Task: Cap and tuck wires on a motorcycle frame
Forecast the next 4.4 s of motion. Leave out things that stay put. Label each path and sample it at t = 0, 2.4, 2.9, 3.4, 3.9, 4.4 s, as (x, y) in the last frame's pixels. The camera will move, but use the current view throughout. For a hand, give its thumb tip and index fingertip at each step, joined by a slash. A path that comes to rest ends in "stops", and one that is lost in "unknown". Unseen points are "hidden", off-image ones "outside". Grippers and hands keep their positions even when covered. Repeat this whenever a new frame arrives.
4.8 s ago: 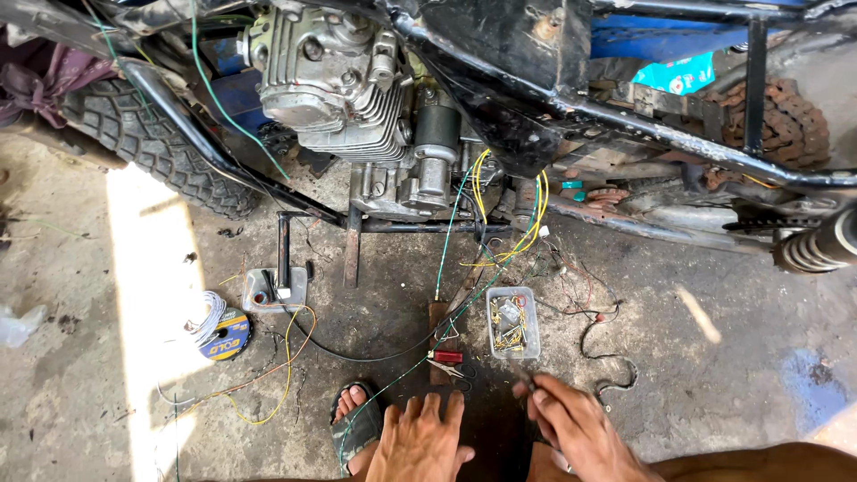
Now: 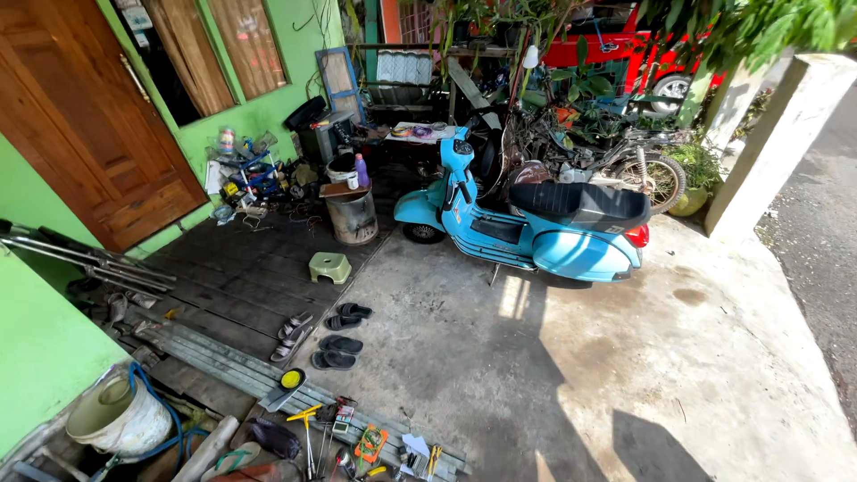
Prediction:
short length of blue wire: hidden hidden (573, 322) (573, 322) (573, 322) (570, 468)

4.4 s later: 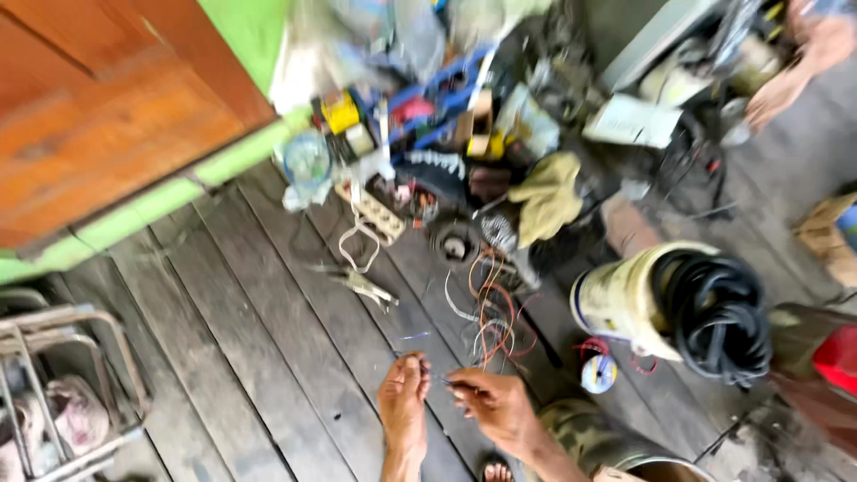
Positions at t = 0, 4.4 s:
right hand: (459, 385)/(449, 380) (550, 248)/(559, 247)

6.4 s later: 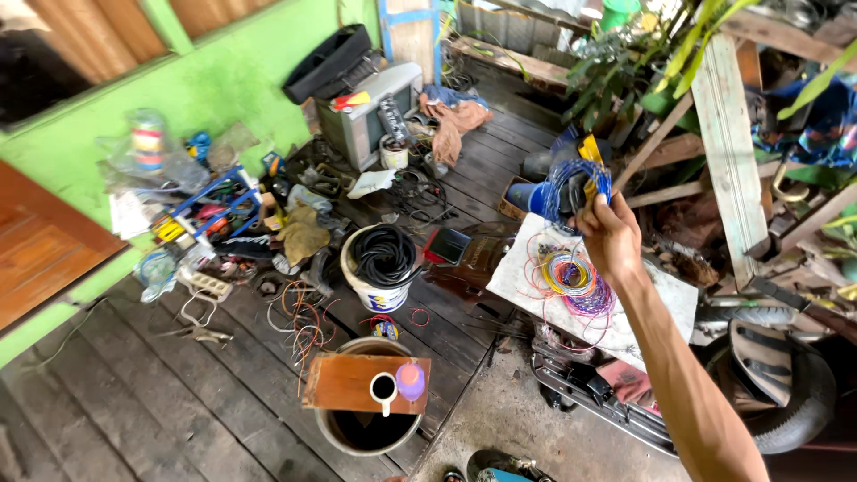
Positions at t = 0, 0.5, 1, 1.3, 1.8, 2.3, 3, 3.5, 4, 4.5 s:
coil of blue wire: (577, 189) (510, 325) (470, 409) (485, 457) (475, 413) (477, 420) (477, 419) (472, 457) (484, 455) (486, 414)
short length of blue wire: hidden (450, 461) (430, 361) (454, 403) (446, 377) (412, 403) (435, 425) (425, 445) (427, 419) (430, 418)
right hand: (599, 196)/(597, 199) (540, 350)/(530, 355) (450, 432)/(452, 427) (465, 473)/(471, 466) (466, 438)/(467, 436) (470, 441)/(466, 427) (472, 440)/(476, 438) (463, 478)/(470, 480) (474, 468)/(477, 466) (481, 434)/(485, 439)

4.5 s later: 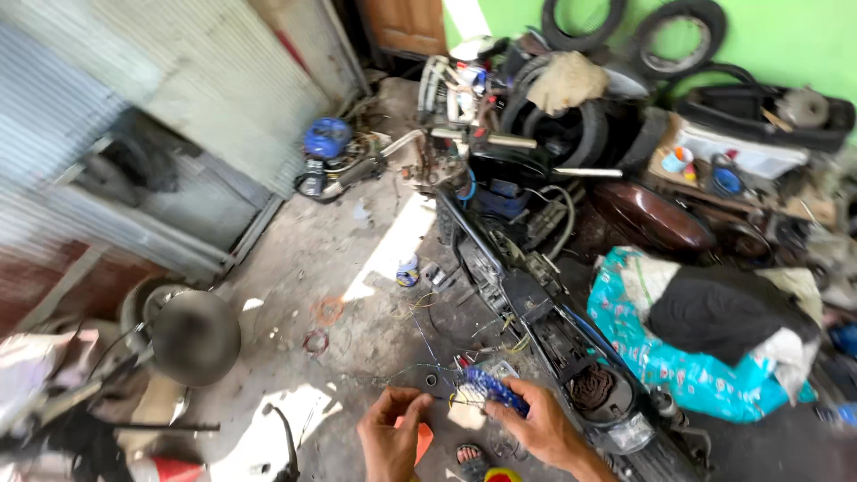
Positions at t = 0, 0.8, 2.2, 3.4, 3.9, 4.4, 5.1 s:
coil of blue wire: (490, 390) (540, 385) (404, 236) hidden hidden hidden hidden
short length of blue wire: (437, 396) (445, 412) (449, 371) (523, 239) (495, 226) (553, 208) (569, 183)
left hand: (429, 398)/(425, 401) (440, 379)/(440, 371) (360, 404)/(351, 386) (449, 289)/(442, 290) (423, 303)/(417, 305) (457, 280)/(452, 278) (464, 257)/(461, 253)
right hand: (486, 407)/(490, 413) (575, 391)/(575, 418) (411, 276)/(413, 261) (603, 201)/(603, 194) (584, 167)/(580, 162) (673, 145)/(676, 132) (715, 151)/(712, 149)

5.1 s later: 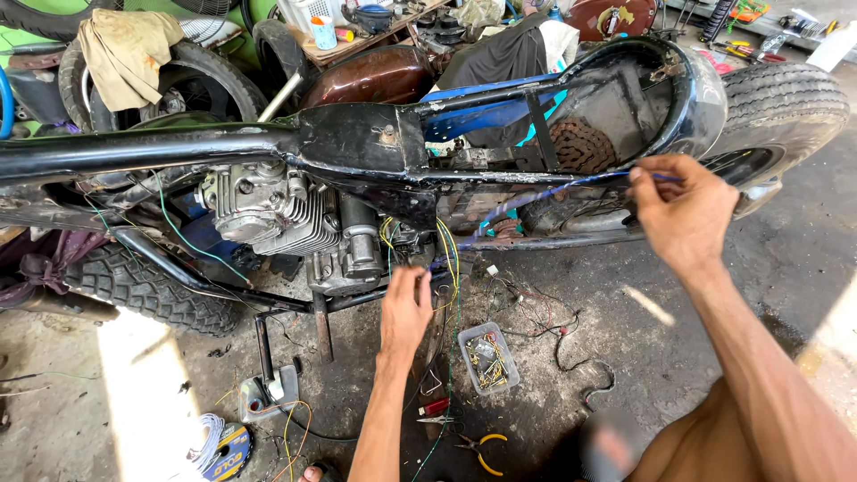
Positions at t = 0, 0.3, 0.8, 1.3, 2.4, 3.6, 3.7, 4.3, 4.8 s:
short length of blue wire: (516, 204) (523, 203) (503, 212) (543, 228) (465, 243) (488, 267) (488, 263) (480, 265) (488, 251)
left hand: (426, 277)/(424, 273) (411, 248)/(410, 250) (389, 265)/(387, 265) (417, 306)/(417, 302) (420, 272)/(416, 272) (467, 294)/(466, 295) (469, 295)/(467, 296) (453, 286)/(450, 285) (446, 276)/(441, 272)
right hand: (640, 170)/(638, 168) (650, 173)/(652, 171) (633, 169)/(627, 164) (666, 169)/(669, 166) (492, 337)/(485, 326) (488, 306)/(487, 299) (488, 308)/(487, 300) (482, 303)/(482, 296) (484, 295)/(480, 292)

